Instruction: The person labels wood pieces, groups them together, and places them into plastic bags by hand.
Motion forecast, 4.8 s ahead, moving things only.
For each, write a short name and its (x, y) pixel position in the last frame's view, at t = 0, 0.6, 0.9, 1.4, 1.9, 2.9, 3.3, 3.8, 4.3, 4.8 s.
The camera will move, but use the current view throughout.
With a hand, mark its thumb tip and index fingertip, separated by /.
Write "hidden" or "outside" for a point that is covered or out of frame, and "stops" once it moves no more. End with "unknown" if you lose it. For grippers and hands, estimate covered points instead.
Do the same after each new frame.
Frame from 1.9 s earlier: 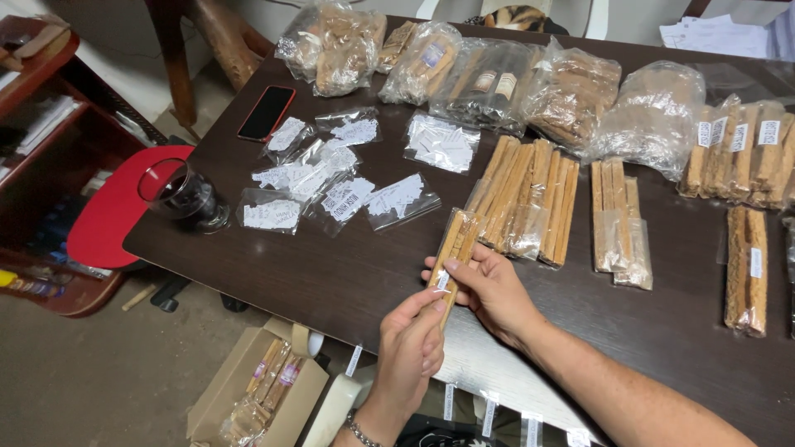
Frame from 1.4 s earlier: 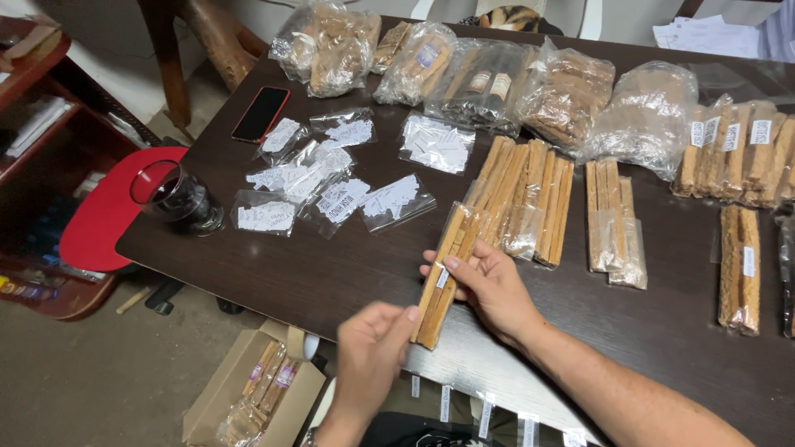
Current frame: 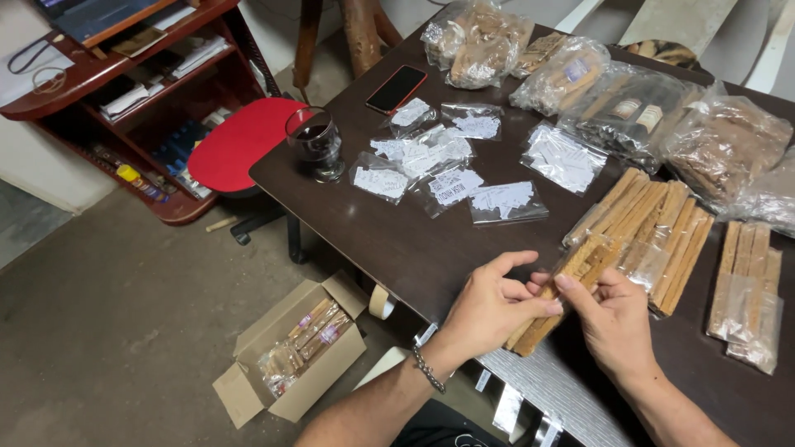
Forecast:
bagged pack of wood sticks: (562, 296) (552, 287) (552, 291) (549, 292) outside outside stops
bagged pack of wood sticks: (735, 281) (735, 281) (735, 281) (735, 281) (735, 281) (755, 293) (612, 391) (541, 321) (525, 300) (521, 298)
small white label: hidden (546, 297) (544, 299) hidden hidden outside stops
small white label: (426, 333) (426, 333) (426, 333) (426, 333) (426, 333) (426, 333) (426, 333) (426, 334) (426, 336) (508, 317)
left hand: (560, 308)/(537, 256) (547, 311)/(529, 254) (558, 324)/(536, 261) (565, 328)/(543, 264) (555, 353)/(545, 284) (526, 355)/(525, 313) (591, 396)/(595, 361) (463, 332)/(464, 324) (424, 334)/(426, 341) (504, 318)/(506, 327)
right hand: (560, 278)/(557, 284) (556, 286)/(572, 300) (550, 283)/(545, 272) (561, 291)/(552, 258) outside outside/(768, 287) (676, 424)/(647, 355) (524, 322)/(512, 321) (528, 284)/(517, 285) (553, 268)/(522, 275)

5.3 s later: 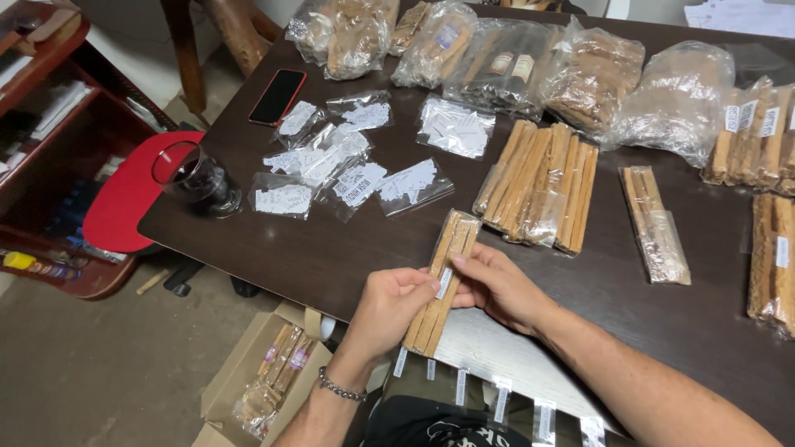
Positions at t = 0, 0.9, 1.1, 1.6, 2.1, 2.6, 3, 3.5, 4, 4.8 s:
bagged pack of wood sticks: (442, 283) (445, 275) (451, 269) (462, 265) (606, 251) (742, 251) stops
bagged pack of wood sticks: (653, 225) (653, 225) (653, 225) (653, 225) (653, 225) (653, 225) (648, 207) (583, 357) (489, 292) (485, 266)
small white label: (443, 283) (443, 282) (448, 274) (515, 270) (599, 265) (685, 250) (742, 240) stops
left hand: (440, 288)/(445, 285) (431, 303)/(402, 278) (449, 290)/(425, 246) (459, 289)/(435, 234) (522, 330)/(484, 234) (498, 350)/(479, 279) (501, 348)/(490, 287) (546, 340)/(562, 328) (486, 325)/(461, 346) (393, 366)/(393, 379)
right hand: (452, 253)/(436, 256) (442, 260)/(438, 256) (441, 261)/(438, 252) (455, 272)/(447, 245) (631, 227)/(607, 228) (718, 201)/(763, 170) (649, 253)/(666, 195) (614, 385)/(588, 303) (470, 296)/(459, 297) (488, 250)/(474, 252)

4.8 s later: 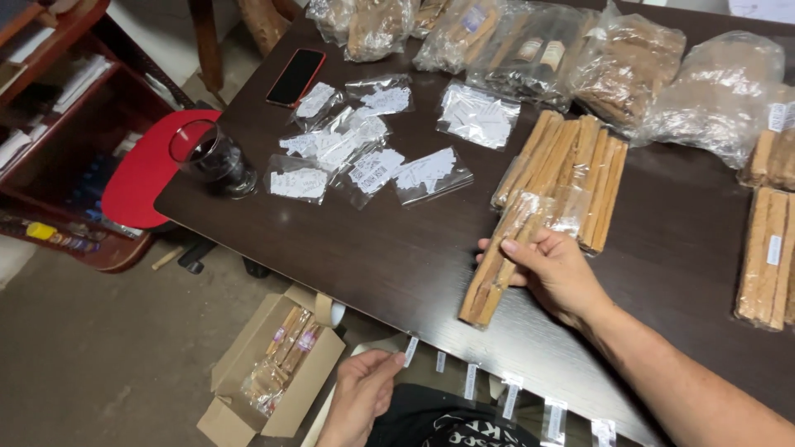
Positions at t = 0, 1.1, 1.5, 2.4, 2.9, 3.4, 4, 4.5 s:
bagged pack of wood sticks: (502, 261) (500, 262) (503, 265) (508, 265) (511, 263) (509, 260) (614, 254) outside
small white label: (411, 351) (506, 251) (503, 260) (503, 271) (514, 256) (511, 253) hidden hidden
left hand: (402, 357)/(402, 370) (495, 261)/(502, 272) (493, 267)/(503, 275) (500, 267)/(473, 234) (514, 290)/(487, 217) (515, 281)/(488, 212) (598, 308)/(553, 211) (548, 283)/(537, 221)
right hand: (506, 245)/(492, 247) (531, 222)/(491, 238) (505, 246)/(489, 250) (508, 247)/(492, 245) (493, 258)/(507, 256) (503, 260)/(500, 251) (625, 246)/(600, 240) outside

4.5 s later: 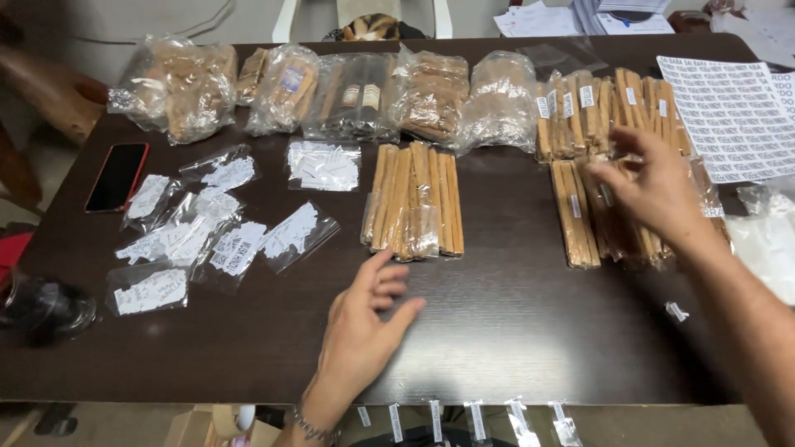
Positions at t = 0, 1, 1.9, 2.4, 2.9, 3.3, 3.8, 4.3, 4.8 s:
bagged pack of wood sticks: (422, 202) (409, 224) (416, 262) (416, 281) (417, 282) (418, 285) (420, 285) stops
small white label: (364, 416) (364, 416) (364, 416) (364, 416) (374, 408) (418, 289) (424, 274) (423, 283) hidden
left hand: (421, 303)/(396, 250) (412, 196)/(405, 124) (417, 288)/(388, 240) (358, 435)/(353, 432) (372, 424)/(376, 434) (410, 302)/(419, 307) (419, 289)/(425, 289) (415, 292)/(421, 295) (416, 284)/(408, 304)
right hand: (583, 172)/(598, 137) (417, 249)/(409, 207) (419, 232)/(404, 215) (416, 250)/(399, 238) (415, 258)/(397, 244) (433, 232)/(401, 245) (436, 227)/(403, 242) (403, 254)/(422, 260) (408, 253)/(416, 247)

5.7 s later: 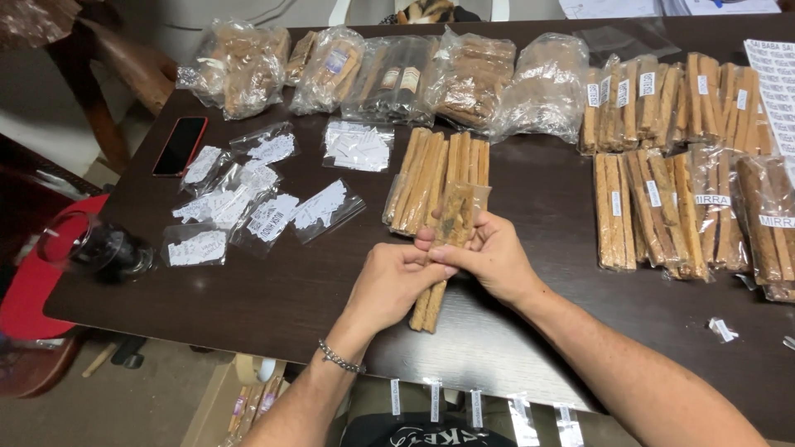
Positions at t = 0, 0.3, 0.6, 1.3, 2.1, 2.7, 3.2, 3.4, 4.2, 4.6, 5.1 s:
bagged pack of wood sticks: (446, 257) (446, 257) (450, 253) (551, 233) (713, 216) stops
bagged pack of wood sticks: (419, 181) (419, 181) (419, 181) (419, 181) (424, 187) (378, 239) (419, 214) (434, 242) (414, 271) stops
small white label: hidden (445, 257) (448, 252) hidden hidden (713, 203) stops
small white label: (395, 396) (395, 396) (395, 396) (395, 396) (395, 396) (395, 396) (395, 396) (395, 396) (409, 295) (419, 272) (418, 279)
left hand: (452, 275)/(448, 275) (453, 276)/(444, 280) (458, 271)/(449, 272) (555, 263)/(545, 243) (420, 221)/(416, 193) (371, 241)/(356, 199) (375, 265)/(371, 246) (374, 370)/(356, 397) (401, 309)/(408, 321) (412, 279)/(419, 282) (414, 281)/(422, 284)
right hand: (431, 252)/(432, 214) (437, 237)/(433, 215) (441, 234)/(434, 208) (533, 225)/(544, 204) (608, 181)/(626, 132) (404, 270)/(399, 203) (425, 243)/(417, 219) (427, 239)/(421, 232) (423, 257)/(403, 245) (428, 247)/(405, 245) (414, 258)/(405, 249)

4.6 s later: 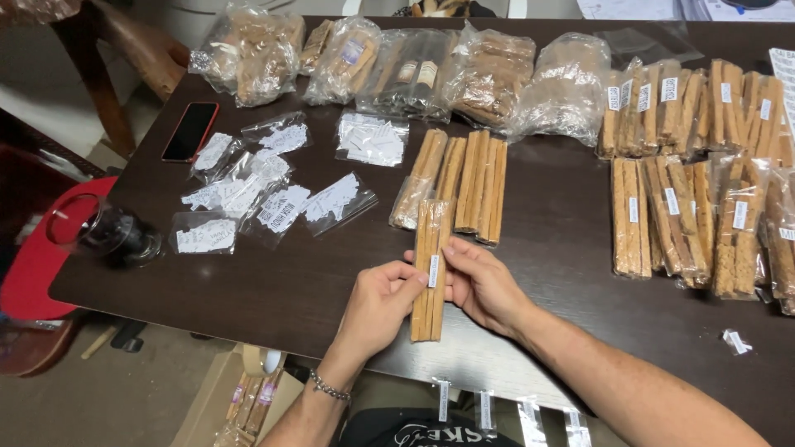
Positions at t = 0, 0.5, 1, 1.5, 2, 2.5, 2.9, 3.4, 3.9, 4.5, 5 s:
bagged pack of wood sticks: (430, 271) (432, 271) (443, 256) (451, 254) (485, 239) (536, 233) (572, 220) (586, 206) stops
bagged pack of wood sticks: (451, 171) (451, 171) (451, 171) (451, 171) (451, 171) (451, 171) (451, 171) (451, 171) (428, 185) (377, 241) (404, 240)
small white label: (434, 271) (433, 278) (440, 266) (466, 262) (497, 257) (533, 251) (576, 223) (580, 210) (585, 197) stops
left hand: (426, 277)/(433, 281) (429, 280)/(436, 283) (430, 274)/(403, 307) (457, 278)/(427, 226) (482, 281)/(455, 216) (531, 267)/(507, 212) (531, 303)/(482, 218) (444, 249)/(435, 214) (422, 240)/(422, 211) (318, 209)/(361, 220) (417, 231)/(417, 219)
right hand: (444, 246)/(419, 243) (429, 257)/(420, 247) (437, 246)/(430, 234) (444, 248)/(440, 240) (456, 248)/(468, 237) (499, 256)/(516, 238) (567, 189)/(559, 197) (569, 174)/(577, 146) (461, 234)/(446, 196) (420, 263)/(406, 238) (445, 233)/(426, 224)

